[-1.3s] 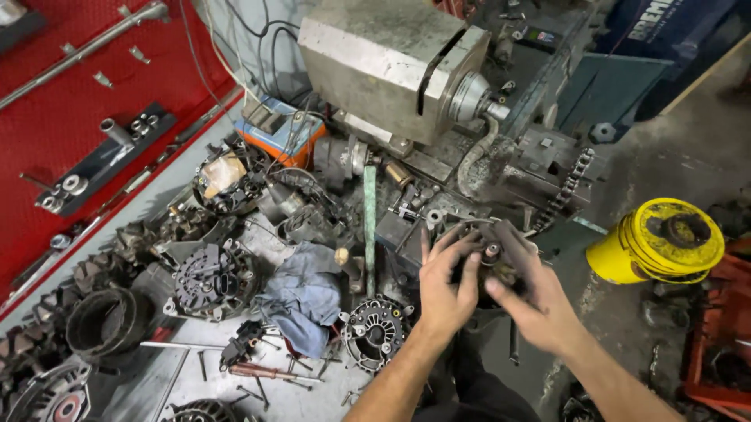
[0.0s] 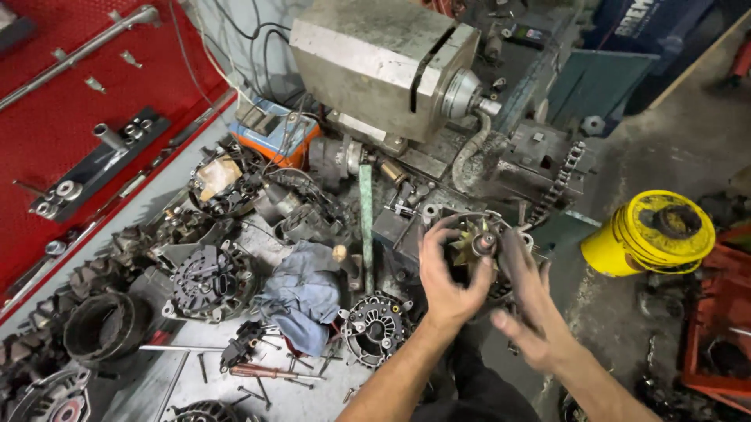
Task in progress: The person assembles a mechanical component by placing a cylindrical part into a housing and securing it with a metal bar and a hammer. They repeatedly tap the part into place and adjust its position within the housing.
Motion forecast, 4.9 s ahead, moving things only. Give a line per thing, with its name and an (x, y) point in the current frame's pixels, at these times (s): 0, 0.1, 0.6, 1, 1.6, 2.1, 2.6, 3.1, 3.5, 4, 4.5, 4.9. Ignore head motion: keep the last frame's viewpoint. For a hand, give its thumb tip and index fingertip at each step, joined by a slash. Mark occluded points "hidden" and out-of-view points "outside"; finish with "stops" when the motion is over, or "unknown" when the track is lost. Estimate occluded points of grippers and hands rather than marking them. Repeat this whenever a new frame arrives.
alternator rotor with shaft and fan blades: (481, 250) (481, 250) (486, 244) (486, 247) (488, 243) (488, 256) (480, 253) (484, 248) (484, 254) (491, 255) (490, 251) (497, 249)
left hand: (486, 258)/(457, 231) (495, 261)/(461, 236) (484, 253)/(477, 247) (478, 240)/(469, 234) (489, 249)/(482, 222) (492, 258)/(483, 238) (496, 268)/(462, 214) (502, 269)/(464, 214) (502, 274)/(465, 220) (510, 277)/(470, 220) (512, 274)/(471, 216) (510, 262)/(479, 225)
right hand: (499, 310)/(513, 234) (501, 295)/(515, 224) (528, 315)/(524, 230) (513, 321)/(520, 236) (506, 301)/(501, 221) (508, 258)/(477, 237) (503, 243)/(499, 235) (507, 244)/(509, 236) (513, 251)/(515, 239) (519, 251)/(530, 236) (527, 248)/(524, 235) (525, 263)/(516, 229)

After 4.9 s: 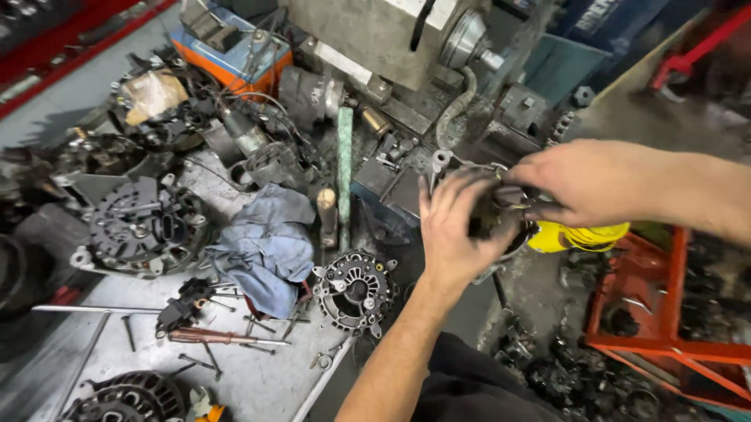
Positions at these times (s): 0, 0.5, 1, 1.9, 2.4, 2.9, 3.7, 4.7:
left hand: (511, 222)/(487, 180) (485, 195)/(485, 186) (482, 198)/(482, 184) (486, 218)/(477, 167) (488, 223)/(468, 166) (492, 206)/(471, 174) (486, 202)/(481, 196) (480, 194)/(471, 187)
right hand: (524, 224)/(513, 191) (498, 204)/(491, 183) (490, 225)/(490, 165) (500, 244)/(502, 174) (504, 244)/(509, 171) (499, 252)/(516, 176) (510, 264)/(525, 185) (504, 255)/(515, 179)

